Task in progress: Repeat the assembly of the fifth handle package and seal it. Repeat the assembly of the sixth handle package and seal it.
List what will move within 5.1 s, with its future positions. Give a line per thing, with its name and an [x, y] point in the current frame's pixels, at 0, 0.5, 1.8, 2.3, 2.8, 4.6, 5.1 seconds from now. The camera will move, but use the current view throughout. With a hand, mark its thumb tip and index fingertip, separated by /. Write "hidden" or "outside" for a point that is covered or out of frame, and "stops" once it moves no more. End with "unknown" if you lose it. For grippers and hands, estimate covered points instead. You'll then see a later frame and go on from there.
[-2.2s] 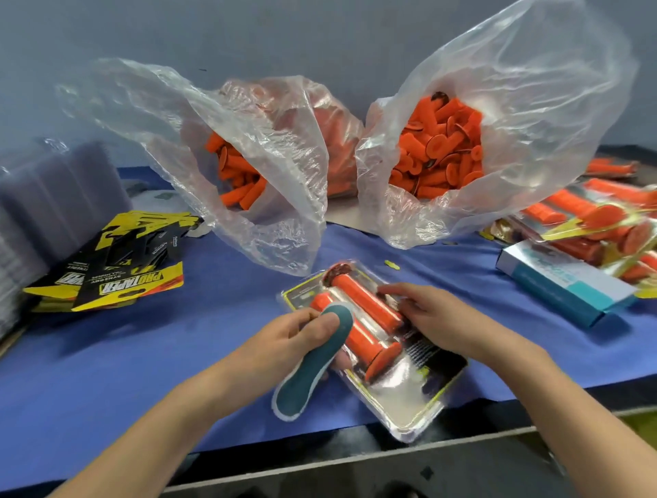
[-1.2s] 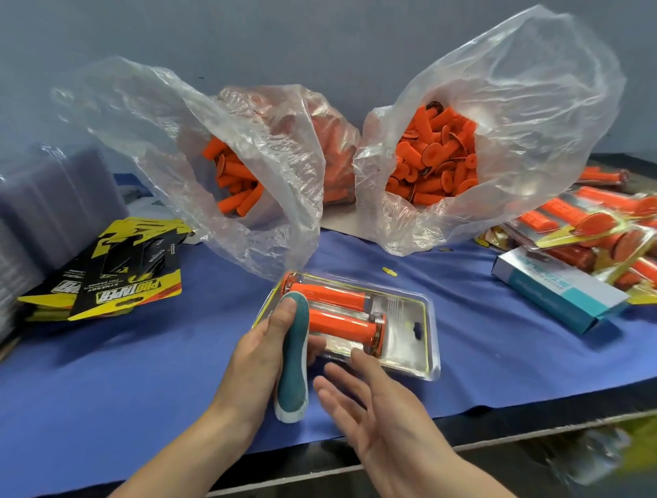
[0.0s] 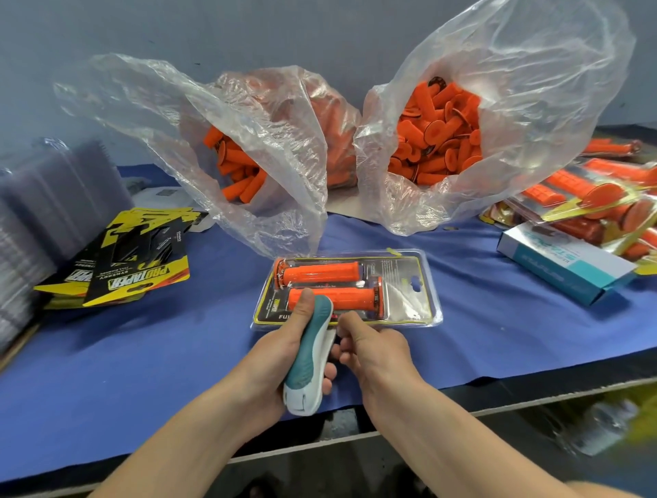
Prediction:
teal and white stapler: [310, 355] [311, 357] [194, 323] [164, 330] stops
blister package of two orange grips: [347, 291] [346, 284] [360, 287] [423, 272] outside [610, 156] [610, 156]
left hand: [320, 287]/[347, 338] [330, 294]/[349, 336] [223, 364]/[182, 344] [375, 313]/[377, 300] [596, 178]/[614, 191] [509, 215]/[525, 212] unknown
right hand: [337, 324]/[339, 337] [331, 316]/[333, 329] [337, 309]/[332, 313] [420, 259]/[400, 285] outside/[651, 257] [532, 206]/[533, 194] [394, 232]/[388, 222]

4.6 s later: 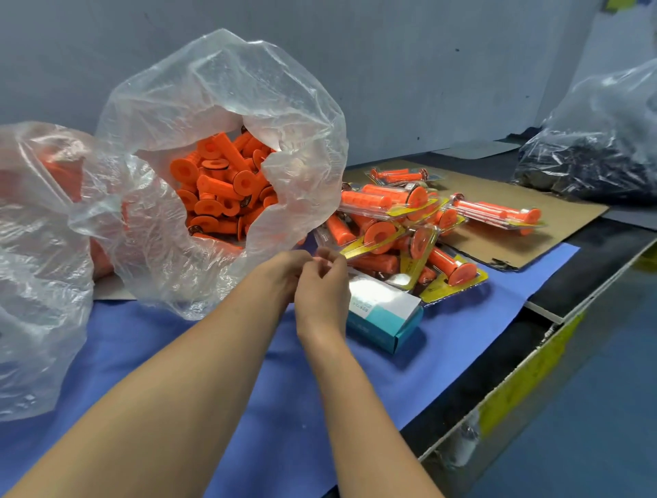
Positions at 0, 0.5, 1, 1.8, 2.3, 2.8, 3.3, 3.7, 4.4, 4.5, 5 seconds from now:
clear plastic clamshell: hidden hidden hidden hidden hidden hidden hidden outside [112, 468] stops
right hand: [315, 262]/[315, 249] [124, 349]/[121, 333] outside outside outside outside outside [200, 300]/[151, 284] [208, 323]/[207, 281] [142, 358]/[130, 314] outside

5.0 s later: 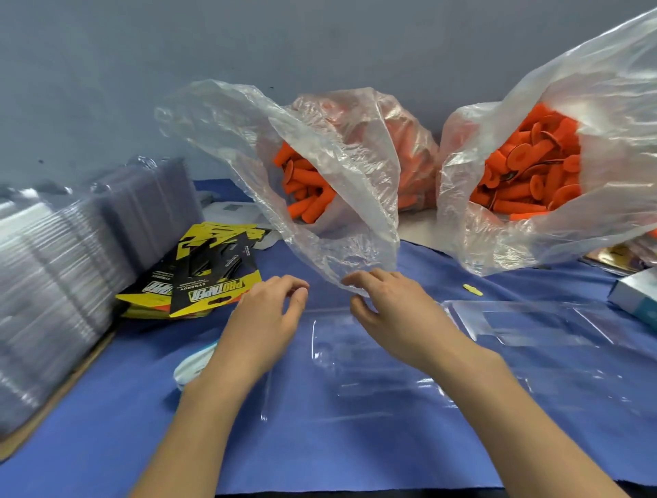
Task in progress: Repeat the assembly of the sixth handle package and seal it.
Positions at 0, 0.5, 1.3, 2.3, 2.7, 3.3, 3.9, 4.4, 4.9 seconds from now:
black and yellow insert card: [216, 271] [209, 267] [313, 243] [355, 264] [379, 271] [379, 262] [405, 266] [414, 278] [384, 282]
black and yellow insert card: hidden hidden [305, 239] [349, 261] [370, 268] [370, 261] [374, 270] [395, 288] [322, 273]
left hand: [303, 288]/[307, 287] [242, 287]/[239, 278] [201, 201]/[225, 227] [350, 249]/[357, 254] [364, 251]/[371, 267] [384, 260]/[382, 274] [376, 262]/[386, 264] [413, 277]/[381, 289] [312, 230]/[311, 239]
right hand: [353, 292]/[341, 273] [337, 294]/[327, 278] [396, 225]/[383, 219] [360, 284]/[368, 296] [356, 289]/[391, 239] [356, 293]/[386, 232] [382, 274]/[416, 207] [399, 261]/[414, 221] [396, 256]/[430, 214]

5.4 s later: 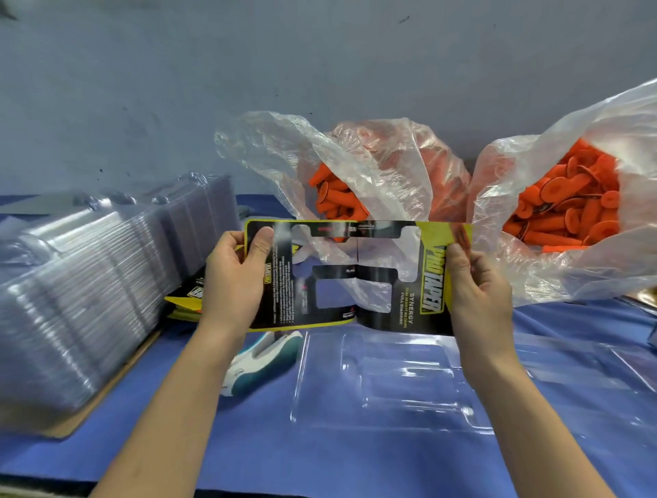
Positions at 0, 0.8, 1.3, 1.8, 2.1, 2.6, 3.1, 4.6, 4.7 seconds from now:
black and yellow insert card: [411, 277] [396, 273] [401, 282] [390, 289] [385, 284] [442, 296] [408, 266] [398, 372] [397, 369]
black and yellow insert card: [313, 273] [238, 207] [229, 255] [214, 215] [242, 263] [237, 281] stops
left hand: [267, 223]/[265, 241] [197, 181]/[193, 178] [199, 274]/[200, 273] [227, 267]/[230, 256] [250, 276]/[249, 246] [453, 250]/[460, 250] [364, 208]/[349, 229] [332, 351]/[331, 358] [331, 350]/[331, 362]
right hand: [454, 245]/[438, 256] [470, 249]/[447, 258] [465, 253]/[450, 261] [461, 260]/[438, 266] [441, 261]/[425, 251] [459, 269]/[451, 248] [446, 263]/[442, 236] [457, 350]/[454, 323] [454, 350]/[453, 321]

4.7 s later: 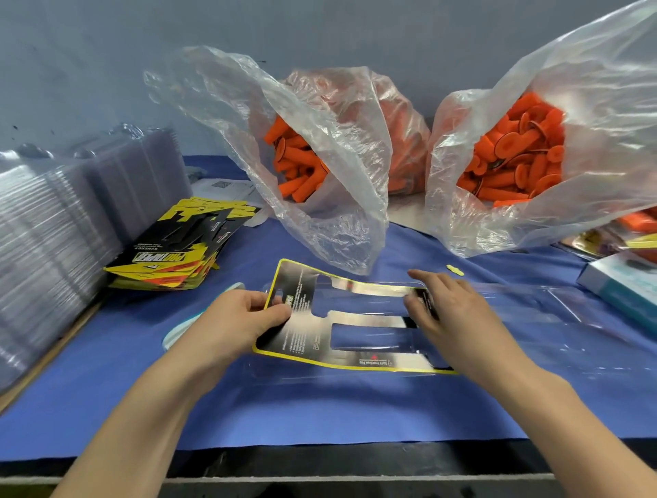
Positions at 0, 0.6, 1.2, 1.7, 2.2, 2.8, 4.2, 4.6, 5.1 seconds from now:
black and yellow insert card: [356, 320] [355, 318] [354, 333] [355, 336] [352, 330] [353, 324] [339, 324] [334, 328] [349, 323]
left hand: [290, 307]/[291, 319] [289, 288]/[282, 317] [293, 313]/[262, 338] [291, 320]/[256, 345] [292, 314]/[259, 325] [352, 336]/[343, 297] [375, 333]/[375, 303] [421, 377]/[426, 364] [349, 303]/[355, 293]
right hand: [410, 298]/[410, 272] [402, 298]/[408, 275] [404, 298]/[407, 287] [401, 289]/[405, 290] [397, 284]/[397, 281] [433, 297]/[417, 285] [416, 318]/[402, 290] [415, 315]/[401, 289] [420, 311]/[409, 285]

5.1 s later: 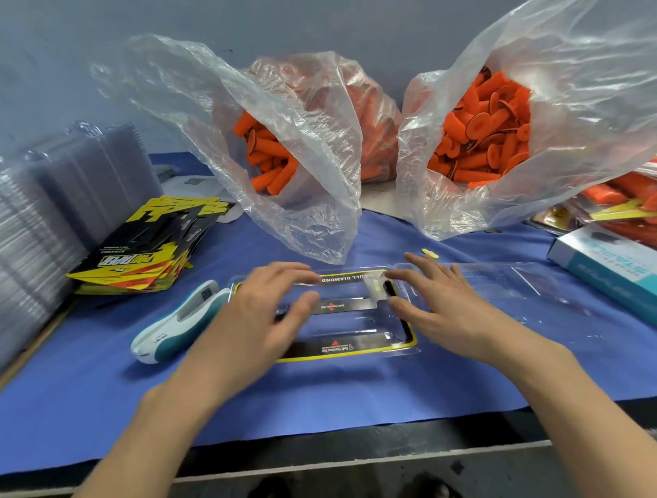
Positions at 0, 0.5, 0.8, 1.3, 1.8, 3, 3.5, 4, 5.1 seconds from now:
clear plastic clamshell: [409, 308] [409, 308] [409, 308] [438, 314] [447, 311] stops
black and yellow insert card: [323, 313] [310, 316] [312, 319] [341, 324] [339, 324] [348, 327] stops
left hand: [315, 292]/[322, 282] [284, 322]/[288, 284] [279, 326]/[281, 279] [311, 316]/[305, 289] [304, 326]/[304, 288] [273, 152]/[282, 159] unknown
right hand: [391, 296]/[380, 271] [288, 317]/[293, 270] [297, 317]/[298, 274] [334, 310]/[326, 279] [339, 311]/[323, 279] [364, 212]/[354, 203] [361, 192]/[356, 185] [357, 195]/[355, 198] [337, 221]/[347, 167]

